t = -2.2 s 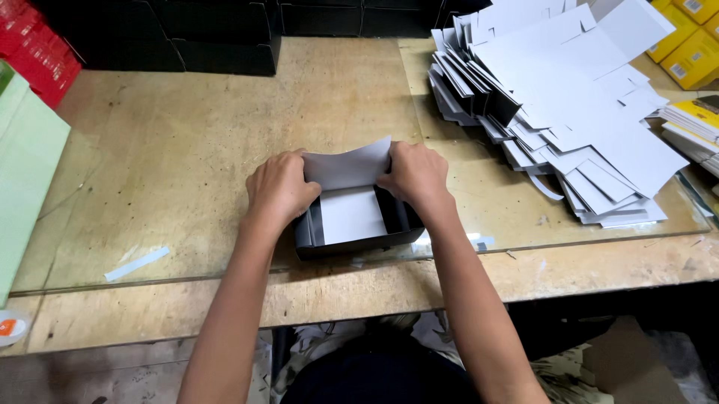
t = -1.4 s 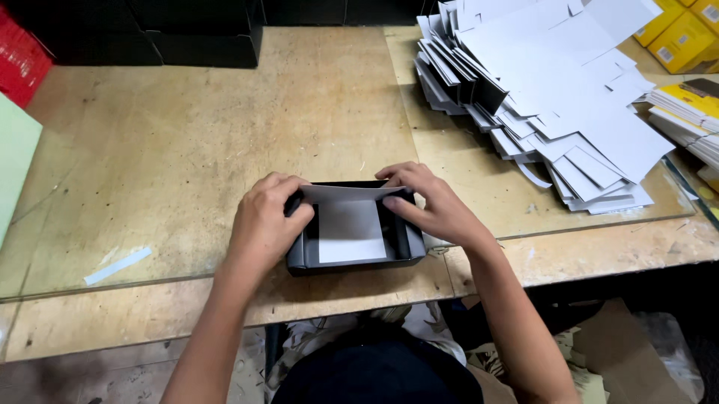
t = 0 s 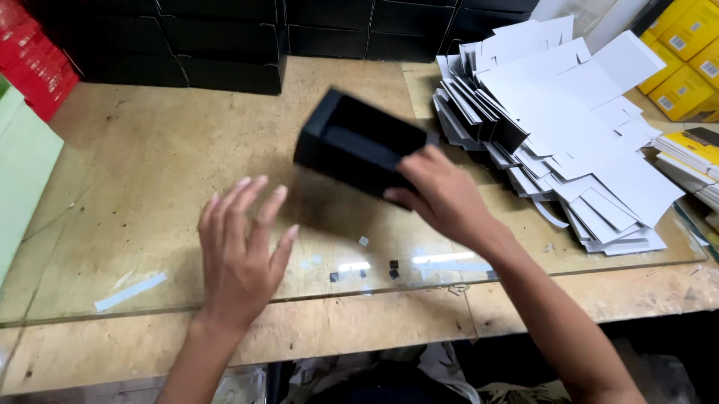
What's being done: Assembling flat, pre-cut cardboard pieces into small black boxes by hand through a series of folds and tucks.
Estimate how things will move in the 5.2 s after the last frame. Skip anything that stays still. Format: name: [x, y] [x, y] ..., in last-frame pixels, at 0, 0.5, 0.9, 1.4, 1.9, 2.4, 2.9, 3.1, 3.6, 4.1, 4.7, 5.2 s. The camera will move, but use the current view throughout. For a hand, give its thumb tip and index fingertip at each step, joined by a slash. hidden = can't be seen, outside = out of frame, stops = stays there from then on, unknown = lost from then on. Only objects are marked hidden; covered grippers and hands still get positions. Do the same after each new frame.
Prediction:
black cardboard box: [362, 146] [269, 32] outside hidden hidden hidden hidden hidden hidden hidden hidden hidden
black-and-white die-cut box blank: [579, 118] [579, 118] [579, 118] [579, 118] [570, 103] [583, 106] [491, 194] [417, 219] [405, 237] [394, 235] [402, 251] [401, 244]
left hand: [304, 234]/[286, 194] [288, 241]/[277, 212] [287, 242]/[284, 221] [287, 250]/[282, 220] [284, 254]/[280, 222] [283, 252]/[278, 220] [348, 281]/[335, 232] [322, 316]/[314, 250] [235, 301]/[212, 268] [308, 153]/[303, 142] [375, 210]/[353, 214] [356, 207]/[338, 174]

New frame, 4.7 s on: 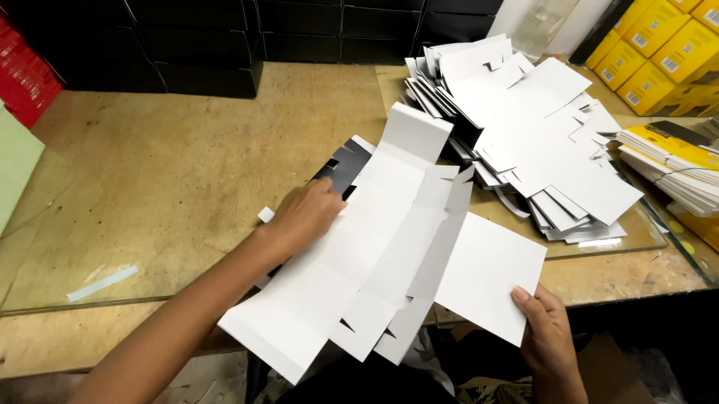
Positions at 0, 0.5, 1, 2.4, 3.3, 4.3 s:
black-and-white die-cut box blank: [371, 247] [367, 240] [357, 233] [372, 251] [391, 255] [371, 259]
left hand: [344, 208]/[323, 212] [323, 206]/[307, 174] [324, 194]/[314, 165] [355, 217]/[363, 200] [325, 236]/[355, 215] [317, 246]/[339, 219]
right hand: [518, 291]/[502, 287] [519, 250]/[503, 228] [485, 241]/[467, 228] [374, 223]/[402, 163] [513, 202]/[527, 195] [402, 253]/[422, 195]

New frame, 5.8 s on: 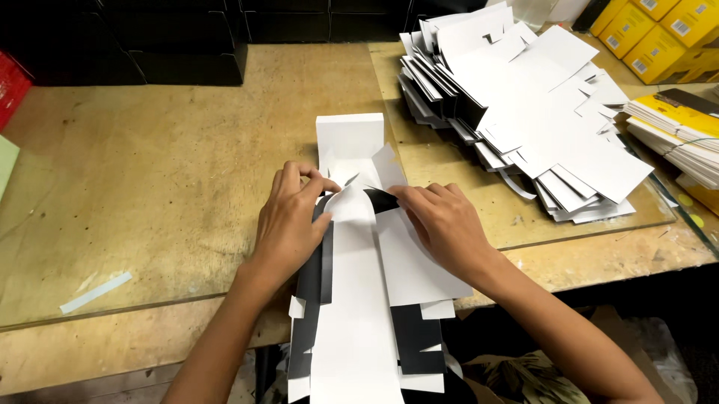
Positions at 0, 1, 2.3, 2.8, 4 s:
black-and-white die-cut box blank: [354, 269] [358, 274] [355, 287] [360, 288] [377, 293]
left hand: [323, 215]/[330, 188] [346, 211]/[332, 209] [338, 220]/[340, 188] [354, 228]/[361, 193] [361, 240]/[392, 210]
right hand: [405, 207]/[394, 196] [380, 204]/[349, 190] [360, 254]/[345, 218] [372, 247]/[382, 226] [402, 233]/[386, 228]

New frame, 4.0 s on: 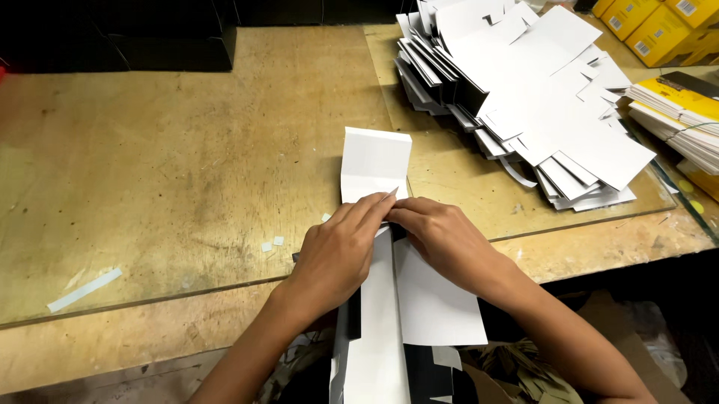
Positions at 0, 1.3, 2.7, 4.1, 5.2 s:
black-and-white die-cut box blank: [376, 286] [391, 293] [395, 293] [404, 290] [400, 303]
left hand: [359, 232]/[391, 201] [373, 255]/[410, 205] [401, 212]/[392, 226] [419, 201]/[409, 217] [410, 231]/[379, 243]
right hand: [401, 224]/[385, 219] [422, 227]/[434, 237] [431, 236]/[432, 246] [438, 233]/[443, 243] [421, 265]/[434, 274]

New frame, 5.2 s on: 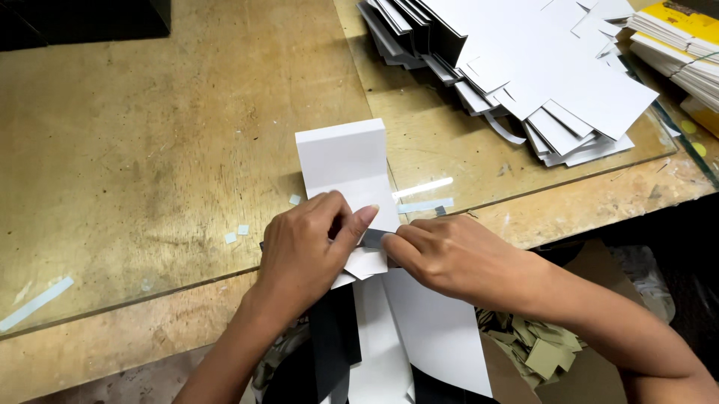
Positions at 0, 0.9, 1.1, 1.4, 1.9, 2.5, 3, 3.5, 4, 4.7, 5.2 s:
black-and-white die-cut box blank: [371, 292] [370, 294] [368, 292] [368, 292] [372, 293] [375, 299] [322, 245] [325, 251] [325, 253] [326, 255] [328, 258]
left hand: [374, 213]/[344, 227] [347, 234]/[336, 249] [355, 231]/[356, 234] [357, 231]/[359, 236] [371, 232]/[374, 235] [351, 269]/[372, 253] [299, 124]/[299, 146] [295, 153]/[300, 155] [299, 157]/[300, 158] [280, 141]/[283, 167] [285, 149]/[239, 123]
right hand: [393, 246]/[407, 256] [411, 245]/[403, 257] [432, 249]/[396, 255] [398, 252]/[388, 250] [393, 249]/[394, 255] [374, 288]/[375, 264] [310, 122]/[318, 137] [311, 157]/[330, 162] [345, 176]/[339, 150] [337, 165]/[329, 154] [340, 166]/[343, 111]

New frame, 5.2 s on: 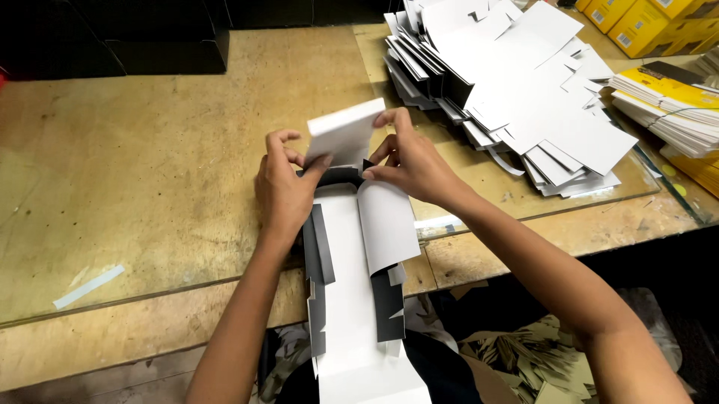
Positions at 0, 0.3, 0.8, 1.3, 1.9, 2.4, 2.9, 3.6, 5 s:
black-and-white die-cut box blank: [354, 258] [354, 264] [362, 275] [363, 282] [365, 286] [397, 246] [390, 203] [387, 210] [382, 217]
left hand: [325, 162]/[290, 138] [330, 167]/[312, 168] [299, 201]/[311, 189] [316, 214]/[317, 187] [315, 210]/[315, 191] [302, 199]/[298, 192] [338, 263]/[320, 200] [367, 278]/[339, 260] [370, 276]/[356, 289]
right hand: [369, 179]/[375, 134] [367, 173]/[367, 146] [382, 173]/[381, 166] [371, 208]/[350, 168] [365, 197]/[357, 178] [350, 178]/[352, 173] [417, 242]/[402, 247] [378, 243]/[409, 244] [407, 226]/[416, 247]

